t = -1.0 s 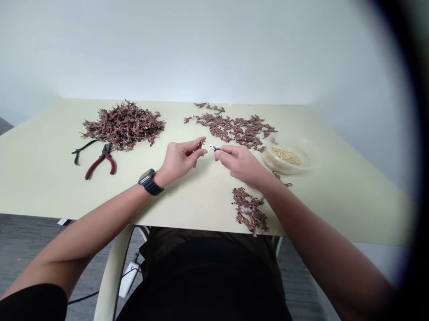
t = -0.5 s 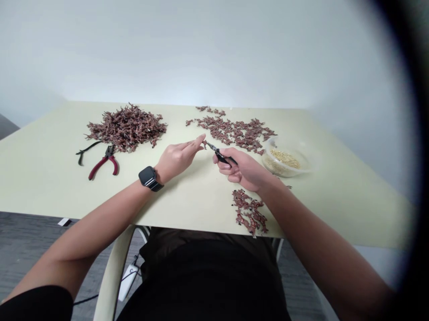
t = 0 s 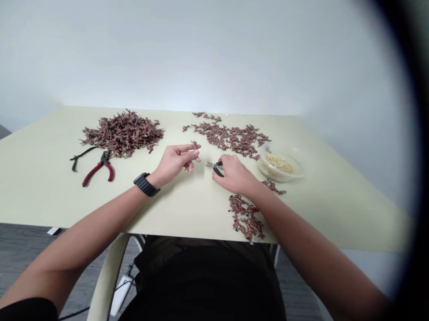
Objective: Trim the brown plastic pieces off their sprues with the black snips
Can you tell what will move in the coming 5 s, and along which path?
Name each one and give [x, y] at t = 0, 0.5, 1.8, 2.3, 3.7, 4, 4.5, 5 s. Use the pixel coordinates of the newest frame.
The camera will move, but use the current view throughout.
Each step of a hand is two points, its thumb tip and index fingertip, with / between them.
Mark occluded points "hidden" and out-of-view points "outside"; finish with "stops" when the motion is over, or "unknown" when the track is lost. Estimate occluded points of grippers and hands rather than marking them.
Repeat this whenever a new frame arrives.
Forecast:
black snips: [217, 167] [216, 165] [218, 176] stops
small brown plastic piece on sprue: [195, 145] [200, 151] [208, 160] [210, 162] [210, 159] [210, 161] [210, 160] [212, 164]
left hand: [201, 151]/[202, 148] [207, 157]/[206, 157] [214, 170]/[214, 168] [210, 171]/[212, 157] [215, 169]/[215, 170] [212, 171]/[213, 161] [216, 171]/[212, 175] [206, 173]/[213, 160]
right hand: [216, 169]/[219, 165] [212, 167]/[215, 156] [215, 162]/[213, 167] [211, 163]/[214, 168] [216, 162]/[212, 166] [212, 160]/[215, 166] [215, 164]/[215, 171] [212, 166]/[217, 170]

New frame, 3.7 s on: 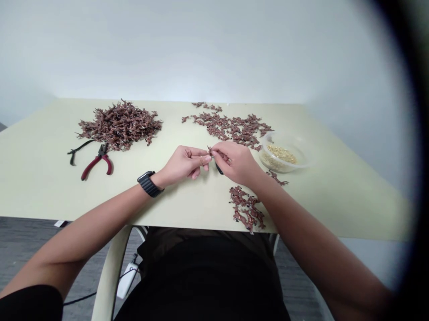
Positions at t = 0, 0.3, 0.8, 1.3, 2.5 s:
left hand: [215, 161]/[215, 162] [212, 163]/[213, 153] [216, 162]/[212, 167] [206, 166]/[213, 152] [214, 160]/[203, 168]
right hand: [216, 154]/[212, 158] [212, 151]/[215, 158] [215, 156]/[215, 163] [211, 158]/[217, 162] [223, 143]/[223, 153]

